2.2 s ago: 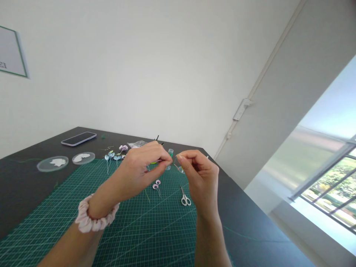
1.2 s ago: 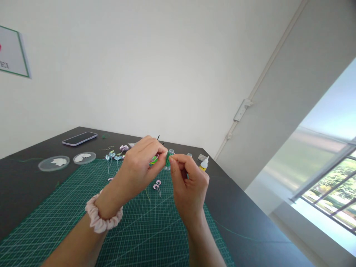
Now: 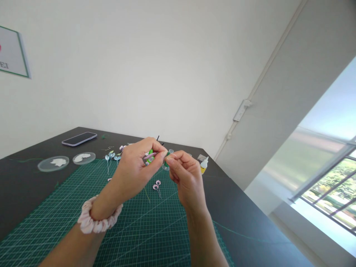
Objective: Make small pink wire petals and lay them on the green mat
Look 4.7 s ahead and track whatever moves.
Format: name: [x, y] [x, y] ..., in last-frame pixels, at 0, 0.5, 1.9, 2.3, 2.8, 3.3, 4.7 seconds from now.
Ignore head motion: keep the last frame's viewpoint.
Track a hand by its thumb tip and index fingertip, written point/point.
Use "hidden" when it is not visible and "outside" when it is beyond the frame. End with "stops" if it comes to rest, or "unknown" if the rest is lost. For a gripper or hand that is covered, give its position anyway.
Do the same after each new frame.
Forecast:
pink petal on a wire stem wrapped with green thread: [153, 155] [150, 149] [155, 153] [157, 156] stops
left hand: [161, 151]/[163, 160] [158, 146]/[161, 151] [166, 151]/[168, 157] [163, 152]/[165, 158] [168, 155]/[169, 157] [167, 156]/[169, 162] [168, 155]/[168, 161]
right hand: [167, 157]/[167, 164] [163, 158]/[160, 163] [169, 157]/[175, 148] [166, 157]/[170, 152] [172, 154]/[171, 159] [175, 158]/[172, 161] [170, 157]/[168, 160]

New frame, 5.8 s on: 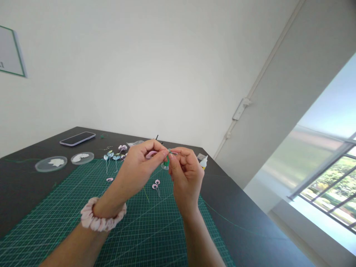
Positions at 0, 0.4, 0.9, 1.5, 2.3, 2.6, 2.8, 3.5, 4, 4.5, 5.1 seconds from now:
pink petal on a wire stem wrapped with green thread: [154, 154] [150, 152] [145, 149] [155, 154] [170, 169] [157, 160] [150, 155] [150, 151] [168, 162] [170, 171] [157, 161]
left hand: [168, 151]/[167, 159] [159, 148]/[161, 155] [152, 144]/[154, 150] [160, 150]/[160, 160] [170, 167]/[170, 178] [166, 158]/[167, 170] [161, 150]/[164, 160] [156, 146]/[158, 156] [168, 160]/[167, 170] [172, 169]/[170, 182] [168, 159]/[170, 171]
right hand: [171, 155]/[170, 154] [162, 156]/[161, 160] [157, 168]/[152, 175] [178, 159]/[171, 164] [183, 153]/[181, 155] [171, 156]/[171, 159] [164, 159]/[164, 165] [161, 168]/[156, 177] [182, 158]/[177, 162] [180, 156]/[176, 159] [167, 162]/[168, 164]

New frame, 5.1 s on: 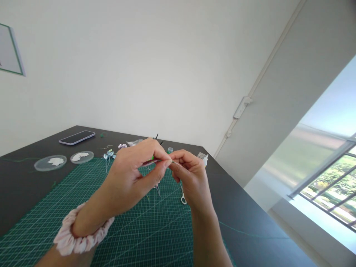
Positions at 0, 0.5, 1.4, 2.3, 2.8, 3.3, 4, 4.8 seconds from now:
pink petal on a wire stem wrapped with green thread: [154, 161] [144, 154] [167, 166] [142, 156] [149, 153] [165, 158] [147, 169] [142, 153]
left hand: [166, 159]/[167, 172] [154, 146]/[156, 156] [165, 164]/[164, 175] [154, 153]/[155, 161] [155, 147]/[157, 159] [163, 157]/[162, 166] [160, 166]/[161, 178] [153, 146]/[156, 157]
right hand: [165, 162]/[166, 164] [151, 171]/[149, 182] [186, 158]/[181, 163] [156, 165]/[156, 173] [162, 167]/[158, 177] [182, 158]/[177, 164] [172, 165]/[173, 172] [154, 170]/[155, 180]

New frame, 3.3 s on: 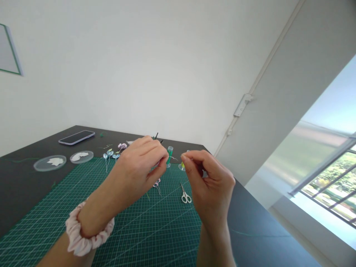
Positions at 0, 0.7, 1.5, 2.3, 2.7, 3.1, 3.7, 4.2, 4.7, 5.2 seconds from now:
pink petal on a wire stem wrapped with green thread: [167, 156] [149, 168] [144, 152] [167, 156] [168, 172] [148, 173] [148, 156] [159, 158] [166, 162] [159, 156]
left hand: [166, 156]/[164, 166] [163, 165]/[165, 178] [155, 144]/[159, 156] [165, 155]/[165, 167] [168, 169]/[167, 183] [164, 168]/[166, 183] [158, 148]/[160, 157] [167, 153]/[167, 164] [175, 160]/[177, 171] [167, 149]/[170, 157]
right hand: [186, 157]/[181, 163] [176, 164]/[177, 171] [156, 170]/[158, 180] [183, 160]/[178, 168] [184, 162]/[181, 168] [171, 169]/[173, 173] [165, 167]/[162, 177] [182, 162]/[178, 170] [186, 156]/[186, 161] [173, 162]/[176, 169]

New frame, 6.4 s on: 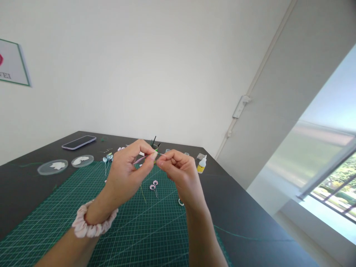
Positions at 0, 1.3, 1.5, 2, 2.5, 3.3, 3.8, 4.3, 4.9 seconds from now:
pink petal on a wire stem wrapped with green thread: [142, 158] [143, 163] [145, 167] [139, 173] [148, 183] [138, 170] [143, 170] [146, 174] [152, 170]
left hand: [153, 154]/[154, 162] [160, 157]/[158, 163] [163, 162]/[160, 169] [160, 167]/[155, 176] [169, 180]/[167, 186] [161, 163]/[158, 169] [161, 163]/[159, 168] [162, 166]/[162, 176] [168, 183]/[164, 191]
right hand: [157, 161]/[160, 167] [167, 173]/[163, 170] [165, 171]/[167, 168] [163, 171]/[163, 175] [164, 172]/[166, 176] [160, 167]/[158, 171] [166, 173]/[161, 163] [163, 167]/[162, 172] [168, 163]/[168, 171]

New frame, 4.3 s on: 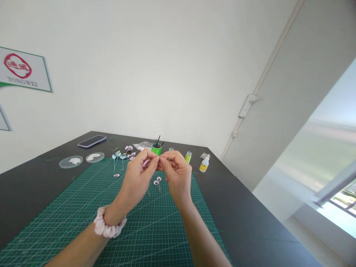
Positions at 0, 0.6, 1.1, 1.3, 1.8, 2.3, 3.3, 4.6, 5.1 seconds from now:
pink petal on a wire stem wrapped with green thread: [147, 162] [152, 160] [150, 162] [150, 162] [148, 161] [146, 159] [167, 172] [166, 165] [155, 163]
left hand: [160, 157]/[160, 164] [165, 172]/[162, 179] [158, 162]/[159, 150] [161, 158]/[163, 157] [158, 157]/[161, 161] [157, 154]/[158, 159] [167, 170]/[170, 178] [165, 166]/[169, 171] [164, 159]/[168, 163]
right hand: [161, 158]/[160, 162] [165, 155]/[165, 162] [163, 156]/[163, 162] [164, 156]/[163, 162] [162, 158]/[161, 161] [160, 160]/[155, 164] [173, 159]/[173, 164] [175, 157]/[172, 161] [170, 159]/[170, 163]

